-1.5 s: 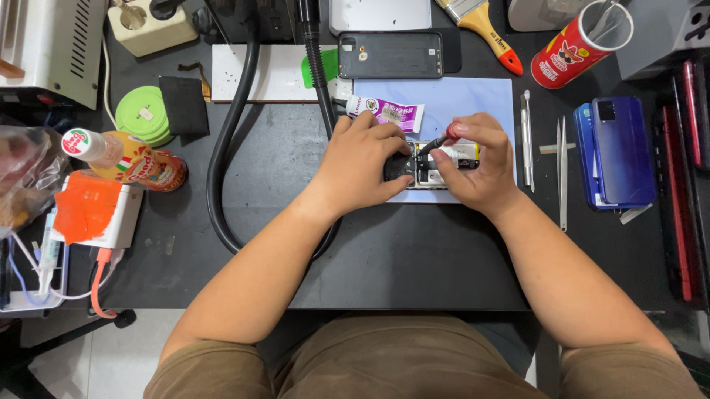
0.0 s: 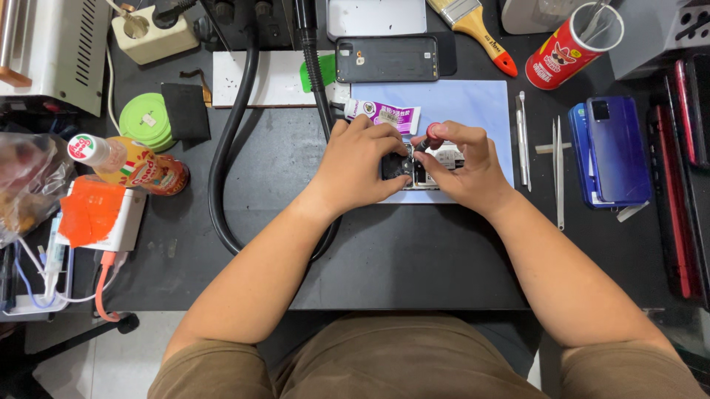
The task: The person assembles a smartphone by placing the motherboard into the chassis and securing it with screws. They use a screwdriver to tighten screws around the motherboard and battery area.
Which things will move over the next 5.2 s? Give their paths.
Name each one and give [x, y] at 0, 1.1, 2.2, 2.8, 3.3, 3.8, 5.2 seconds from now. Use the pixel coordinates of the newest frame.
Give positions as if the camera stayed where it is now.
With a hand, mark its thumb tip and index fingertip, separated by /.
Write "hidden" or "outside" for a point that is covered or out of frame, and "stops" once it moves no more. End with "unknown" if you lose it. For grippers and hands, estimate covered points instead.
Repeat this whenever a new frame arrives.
precision screwdriver with red cap: [428, 142] [463, 127] [458, 136] [432, 147] [419, 151] [415, 149] [444, 134]
left hand: [403, 182]/[400, 157] [403, 153]/[399, 149] [406, 155]/[397, 149] [400, 189]/[389, 152] [400, 189]/[386, 152] [399, 190]/[390, 146] [402, 182]/[392, 154]
right hand: [417, 157]/[439, 132] [445, 141]/[495, 117] [438, 145]/[490, 127] [417, 160]/[450, 137] [417, 163]/[433, 143] [416, 161]/[436, 141] [425, 152]/[465, 120]

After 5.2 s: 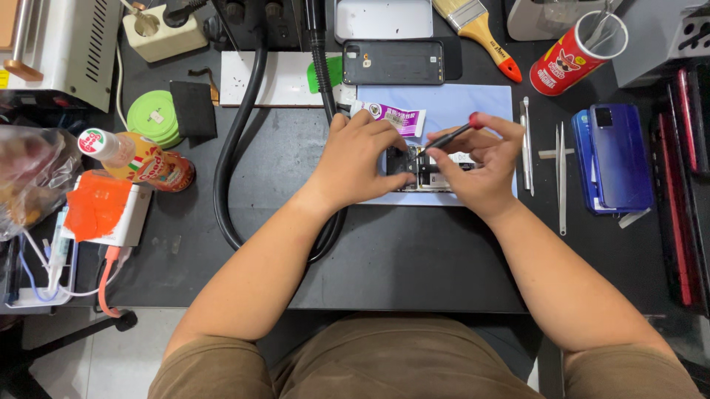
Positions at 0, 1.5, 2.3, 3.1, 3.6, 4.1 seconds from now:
precision screwdriver with red cap: [450, 135] [458, 135] [464, 137] [454, 142] [457, 136] [425, 128]
left hand: [407, 182]/[398, 155] [407, 157]/[401, 154] [400, 157]/[393, 155] [401, 161]/[395, 159] [397, 201]/[383, 147] [400, 190]/[381, 148]
right hand: [430, 153]/[472, 122] [442, 147]/[490, 123] [444, 148]/[494, 129] [435, 154]/[483, 135] [436, 149]/[484, 125] [410, 138]/[444, 106]

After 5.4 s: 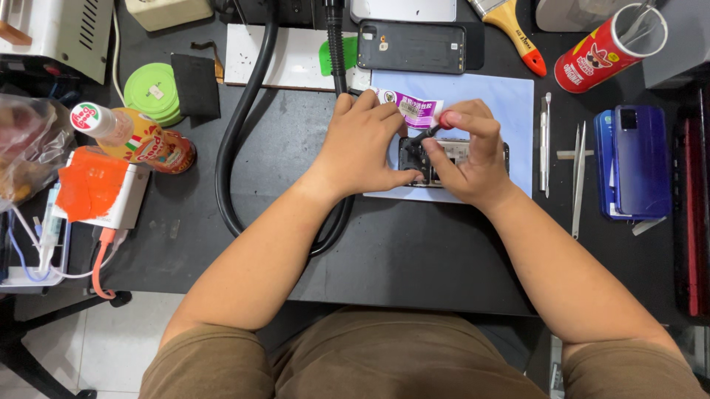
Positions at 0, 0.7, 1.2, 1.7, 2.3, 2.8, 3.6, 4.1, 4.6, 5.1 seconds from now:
precision screwdriver with red cap: [432, 131] [429, 133] [446, 125] [468, 125] [465, 131] [465, 133] [474, 129] [467, 128] [480, 123] [468, 119]
left hand: [415, 181]/[398, 137] [415, 182]/[399, 138] [420, 170]/[403, 131] [418, 144]/[413, 138] [417, 144]/[414, 137] [418, 144]/[413, 138] [415, 143]/[412, 138] [414, 143]/[411, 139] [420, 194]/[415, 128] [419, 196]/[417, 150]
right hand: [424, 140]/[451, 116] [417, 146]/[445, 125] [429, 139]/[470, 115] [448, 135]/[500, 116] [445, 141]/[497, 125] [445, 141]/[496, 126] [452, 136]/[508, 122] [446, 137]/[500, 119] [459, 129]/[512, 113] [451, 127]/[492, 102]

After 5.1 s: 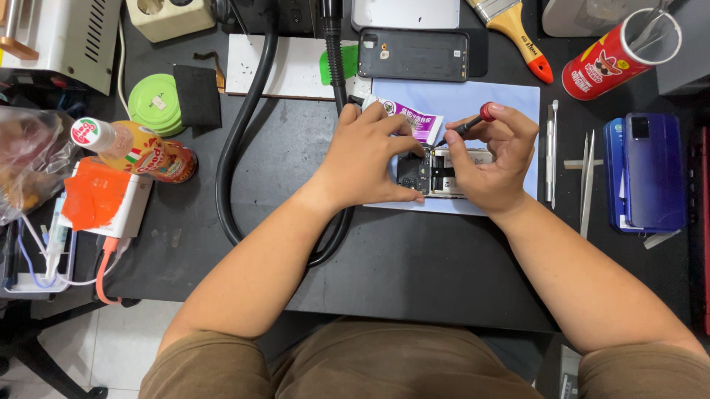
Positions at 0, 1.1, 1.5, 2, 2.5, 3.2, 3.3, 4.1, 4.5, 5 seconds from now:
precision screwdriver with red cap: [466, 126] [448, 136] [454, 132] [453, 135] [441, 149] [444, 146] [442, 144] [438, 144] [447, 175] [438, 147]
left hand: [417, 204]/[415, 158] [417, 203]/[415, 157] [420, 203]/[416, 158] [432, 179]/[418, 155] [433, 163]/[434, 145] [436, 165]/[434, 157] [435, 163]/[432, 158] [436, 165]/[431, 158] [429, 172]/[433, 163] [430, 173]/[430, 164]
right hand: [450, 135]/[489, 110] [447, 139]/[473, 118] [441, 142]/[470, 121] [449, 146]/[478, 125] [428, 162]/[453, 142] [491, 316]/[488, 311] [483, 302]/[479, 298] [467, 293]/[472, 292] [530, 357]/[542, 354] [441, 164]/[454, 120]

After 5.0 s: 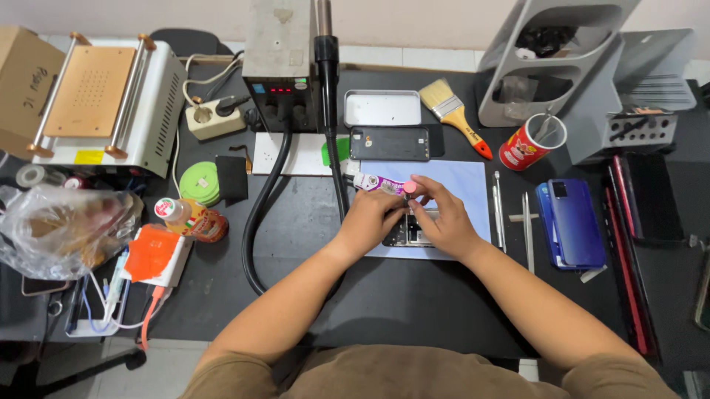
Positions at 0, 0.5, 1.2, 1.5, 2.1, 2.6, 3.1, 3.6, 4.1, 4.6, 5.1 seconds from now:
precision screwdriver with red cap: [408, 192] [412, 196] [440, 189] [443, 188] [448, 189] [462, 186] [458, 189] [449, 194] [451, 194] [435, 213] [432, 215]
left hand: [405, 212]/[404, 205] [410, 222]/[411, 192] [409, 219]/[406, 203] [409, 211]/[404, 206] [407, 208]/[404, 206] [401, 197]/[400, 199] [409, 211]/[403, 207] [409, 213]/[404, 210] [411, 235]/[401, 199] [397, 243]/[404, 203] [398, 244]/[406, 212]
right hand: [412, 204]/[416, 172] [408, 203]/[415, 185] [431, 193]/[461, 169] [434, 192]/[467, 172] [439, 195]/[473, 175] [453, 189]/[488, 175] [450, 191]/[487, 175] [441, 199]/[474, 181] [443, 200]/[477, 184] [425, 216]/[450, 203] [422, 219]/[444, 205]

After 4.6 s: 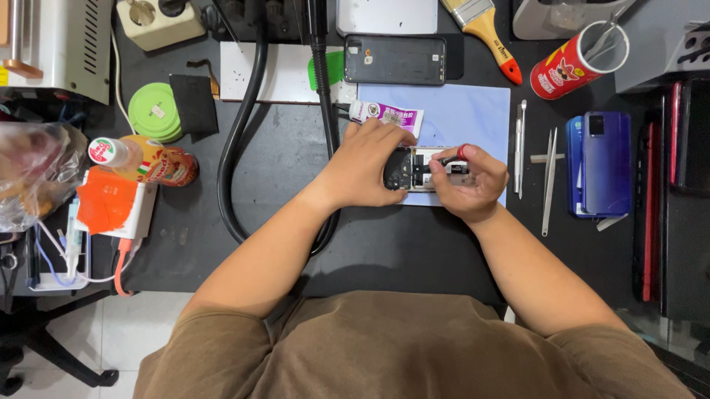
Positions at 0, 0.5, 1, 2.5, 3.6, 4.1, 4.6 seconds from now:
precision screwdriver with red cap: [448, 160] [445, 163] [432, 166] [419, 162] [469, 128] [481, 114] [467, 133]
left hand: [398, 193]/[410, 145] [399, 194]/[411, 157] [399, 195]/[410, 158] [398, 197]/[410, 157] [401, 197]/[412, 157] [401, 197]/[412, 159] [415, 164]/[411, 151]
right hand: [435, 161]/[470, 150] [430, 166]/[462, 152] [427, 176]/[442, 161] [420, 193]/[431, 181] [456, 140]/[493, 110] [471, 121]/[516, 91] [459, 141]/[504, 114]

